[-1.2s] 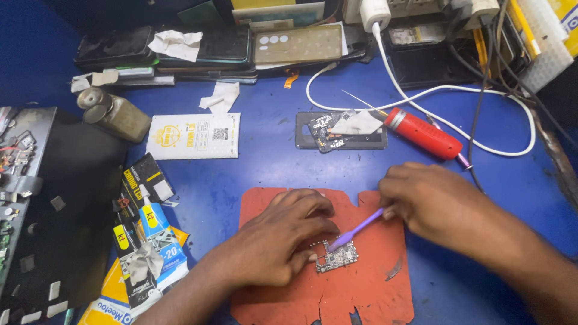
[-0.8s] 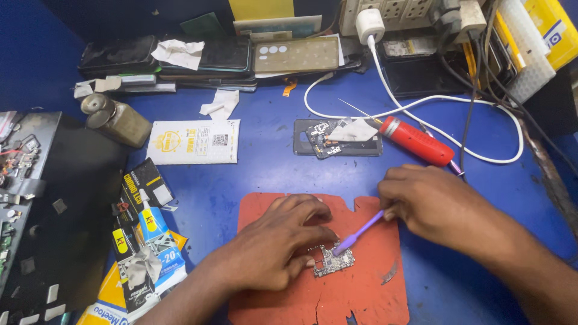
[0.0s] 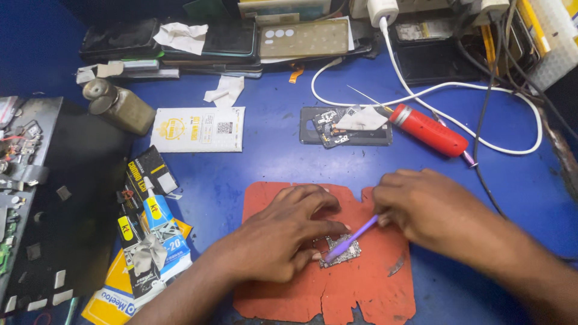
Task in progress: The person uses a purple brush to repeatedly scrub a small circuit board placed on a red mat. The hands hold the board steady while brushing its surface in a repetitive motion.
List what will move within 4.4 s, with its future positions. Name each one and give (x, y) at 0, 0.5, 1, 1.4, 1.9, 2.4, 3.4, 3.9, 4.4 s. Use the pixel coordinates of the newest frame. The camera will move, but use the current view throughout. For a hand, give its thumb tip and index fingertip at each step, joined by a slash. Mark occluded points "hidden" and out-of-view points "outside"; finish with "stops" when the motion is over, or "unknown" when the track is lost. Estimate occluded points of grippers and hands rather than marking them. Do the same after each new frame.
purple brush: (355, 237) (361, 227) (362, 224) (363, 223) (355, 238) (363, 229) (360, 234) (362, 220) (348, 235)

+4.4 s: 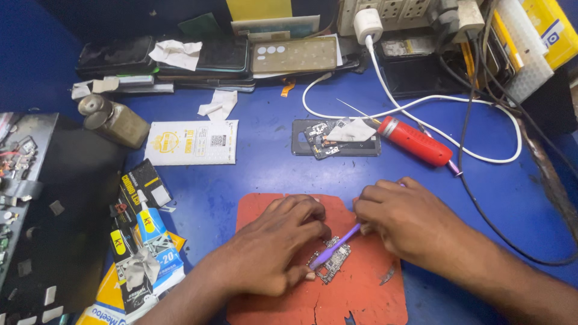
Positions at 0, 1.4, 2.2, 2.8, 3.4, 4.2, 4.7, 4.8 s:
purple brush: (340, 243) (352, 228) (344, 241) (350, 233) (354, 228) (351, 252) (363, 231) (346, 257)
right hand: (380, 221)/(370, 216) (375, 219)/(371, 209) (385, 218)/(375, 215) (387, 216)/(380, 211) (383, 216)/(378, 210) (386, 229)/(375, 224) (380, 224)/(376, 214) (381, 232)/(370, 228)

